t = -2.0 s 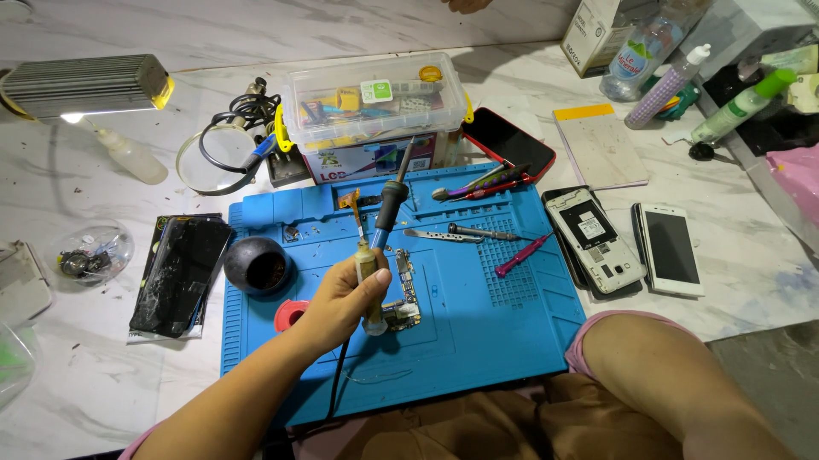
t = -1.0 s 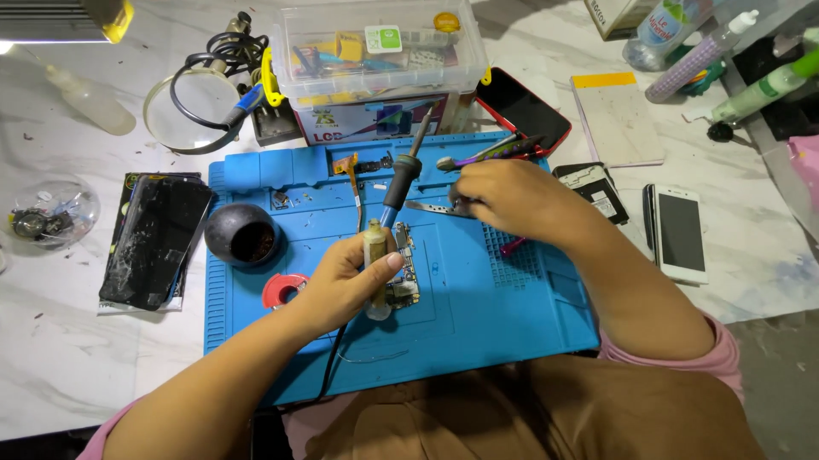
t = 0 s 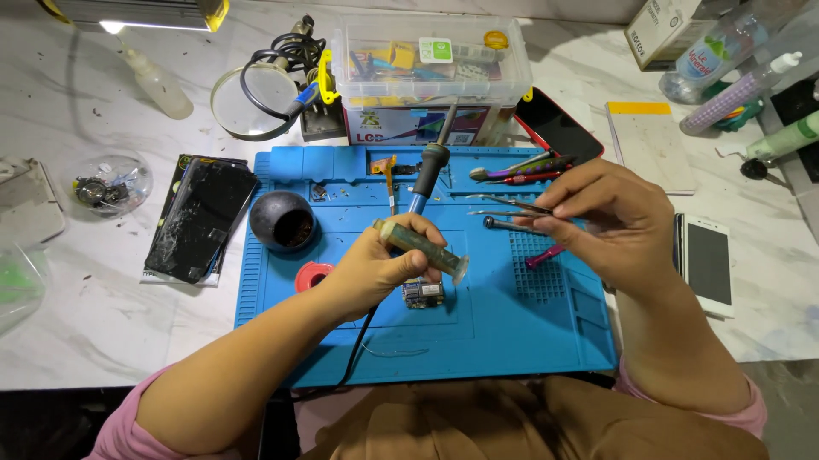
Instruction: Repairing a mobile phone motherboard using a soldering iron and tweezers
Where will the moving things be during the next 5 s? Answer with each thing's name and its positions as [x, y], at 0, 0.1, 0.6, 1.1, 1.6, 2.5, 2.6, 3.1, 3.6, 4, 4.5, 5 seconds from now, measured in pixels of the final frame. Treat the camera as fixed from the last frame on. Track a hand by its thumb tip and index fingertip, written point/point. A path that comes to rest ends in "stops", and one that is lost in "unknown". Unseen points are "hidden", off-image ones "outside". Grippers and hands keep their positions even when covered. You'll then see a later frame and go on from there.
blue and black soldering iron: [427, 175] [424, 170] [432, 179] [434, 176] [390, 146] [388, 151] [391, 151] [394, 157] [383, 154] [393, 160] [405, 164] [413, 162]
flux syringe tube: [422, 248] [419, 242] [422, 249] [422, 269] [399, 233] [406, 232] [408, 233] [396, 244] [393, 251] [393, 259] [393, 258] [401, 256]
curved metal tweezers: [514, 207] [525, 209] [508, 263] [509, 272] [486, 232] [473, 239] [473, 240] [454, 254] [455, 268] [451, 273] [444, 276] hidden
left hand: [428, 257]/[438, 248] [423, 255]/[436, 243] [427, 248]/[441, 245] [437, 288]/[446, 262] [409, 245]/[421, 223] [405, 234]/[430, 218] [402, 234]/[430, 220] [392, 225]/[418, 248] [396, 229]/[397, 270] [400, 238]/[393, 274] [404, 240]/[397, 273] [412, 241]/[399, 267]
right hand: [531, 226]/[547, 217] [535, 229]/[551, 215] [527, 248]/[523, 257] [521, 264]/[527, 276] [510, 230]/[505, 243] [468, 241]/[474, 268] [466, 239]/[477, 268] [461, 255]/[464, 272] [458, 270]/[473, 283] [461, 271]/[480, 296] [452, 275]/[475, 298] [447, 270]/[468, 301]

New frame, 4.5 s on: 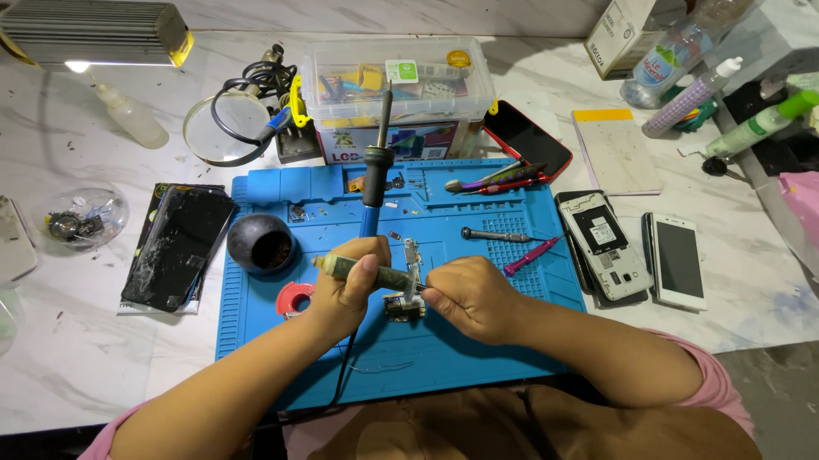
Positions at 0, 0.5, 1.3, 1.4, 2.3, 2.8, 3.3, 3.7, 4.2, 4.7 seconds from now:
blue and black soldering iron: [375, 181] [381, 179] [367, 174] [366, 176] [379, 183] [331, 159] [372, 177] [345, 171] [340, 168] [361, 180]
flux syringe tube: [369, 273] [376, 271] [377, 269] [374, 267] [378, 273] [353, 253] [375, 269] [362, 265] [363, 254] [371, 266]
curved metal tweezers: [421, 287] hidden hidden hidden [424, 269] [423, 258] [423, 269] [423, 278] stops
left hand: [378, 255]/[374, 288] [385, 256]/[376, 282] [390, 255]/[376, 276] [387, 251]/[376, 274] [390, 257]/[381, 279] [356, 238]/[362, 265] [383, 251]/[380, 278] [362, 248]/[369, 275] [357, 235]/[369, 269] [374, 247]/[381, 279]
right hand: [426, 286]/[452, 308] [421, 282]/[444, 310] [428, 271]/[444, 294] [428, 269]/[443, 292] [421, 267]/[439, 295] [431, 259]/[441, 284] [419, 273]/[428, 302] [426, 278]/[435, 285] [436, 269]/[441, 272] [438, 264]/[436, 282]

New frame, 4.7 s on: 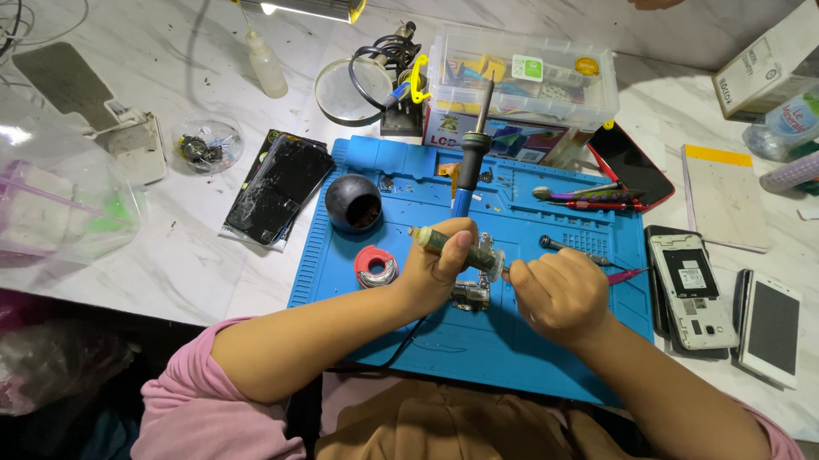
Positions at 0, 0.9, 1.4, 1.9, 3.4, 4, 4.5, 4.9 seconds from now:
blue and black soldering iron: [471, 165] [463, 153] [462, 153] [489, 172] [467, 160] [472, 159] [486, 168] [492, 178]
flux syringe tube: [458, 249] [461, 243] [461, 242] [470, 265] [443, 251] [482, 245] [498, 254] [509, 261]
curved metal tweezers: [505, 268] [515, 255] [517, 257] hidden [493, 279] hidden hidden hidden
left hand: [469, 231]/[463, 264] [477, 233]/[462, 252] [479, 228]/[464, 250] [492, 257]/[470, 273] [463, 240]/[450, 263] [498, 250]/[491, 230] [505, 256]/[503, 242] [513, 274]/[516, 246]
right hand: [530, 263]/[519, 280] [521, 254]/[520, 273] [518, 258]/[517, 263] [511, 263]/[507, 298] [506, 281]/[512, 304] [494, 263]/[491, 264] [504, 286]/[510, 273] [489, 275]/[509, 278]

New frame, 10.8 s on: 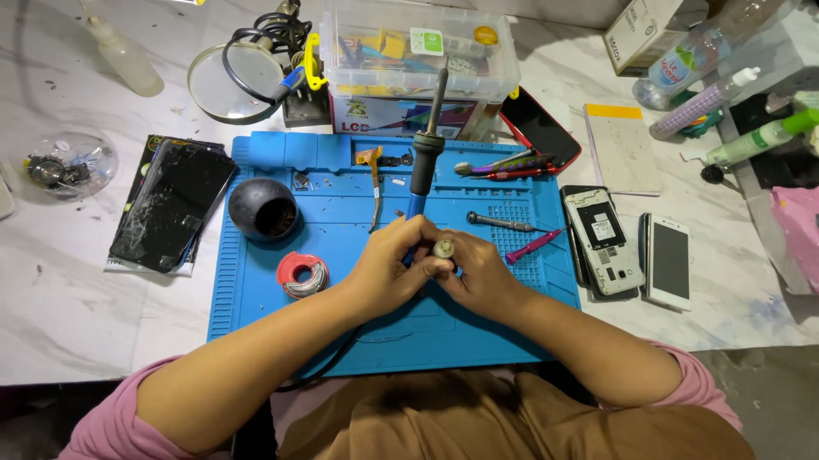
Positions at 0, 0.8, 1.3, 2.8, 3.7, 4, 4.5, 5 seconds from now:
blue and black soldering iron: [424, 169] [430, 170] [430, 171] [327, 133] [322, 127] [325, 131] [384, 151] [370, 135]
flux syringe tube: [443, 250] [445, 252] [445, 253] [402, 219] [401, 225] [398, 226] [440, 243] [465, 238]
curved metal tweezers: hidden hidden hidden [451, 251] [464, 232] [478, 185] [462, 203] [462, 203]
left hand: [450, 260]/[441, 241] [453, 263]/[443, 246] [454, 264]/[445, 245] [387, 207]/[389, 194] [402, 231]/[398, 208] [400, 231]/[394, 213] [435, 255]/[430, 232] [402, 217]/[416, 202]
right hand: [426, 256]/[428, 253] [428, 258]/[422, 244] [430, 257]/[422, 241] [434, 249]/[437, 247] [464, 227]/[463, 221] [492, 196]/[496, 182] [466, 237]/[450, 220] [482, 224]/[479, 208]

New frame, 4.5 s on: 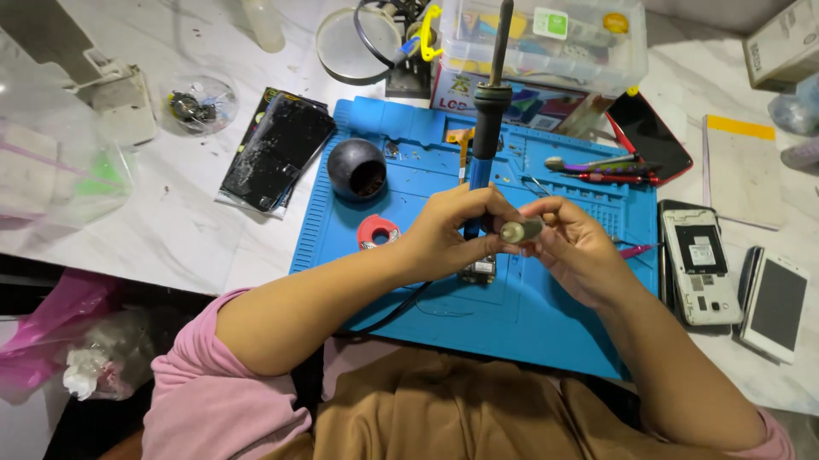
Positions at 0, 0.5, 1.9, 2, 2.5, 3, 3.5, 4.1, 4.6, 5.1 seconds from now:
blue and black soldering iron: [488, 128] [479, 109] stops
flux syringe tube: [521, 231] [545, 233] [506, 259] [507, 258] [508, 274] [509, 292] [501, 292] [500, 296] [534, 248] [565, 221]
left hand: [519, 241]/[518, 217] [493, 196]/[511, 183] [489, 201]/[506, 192] stops
right hand: [546, 232]/[532, 212] [567, 221]/[566, 205] [503, 259]/[508, 248] [504, 259]/[509, 248] [498, 280]/[501, 267] [500, 290]/[483, 290] [484, 297]/[478, 277] [492, 313]/[480, 293] [519, 261]/[541, 217] [560, 227]/[579, 186]

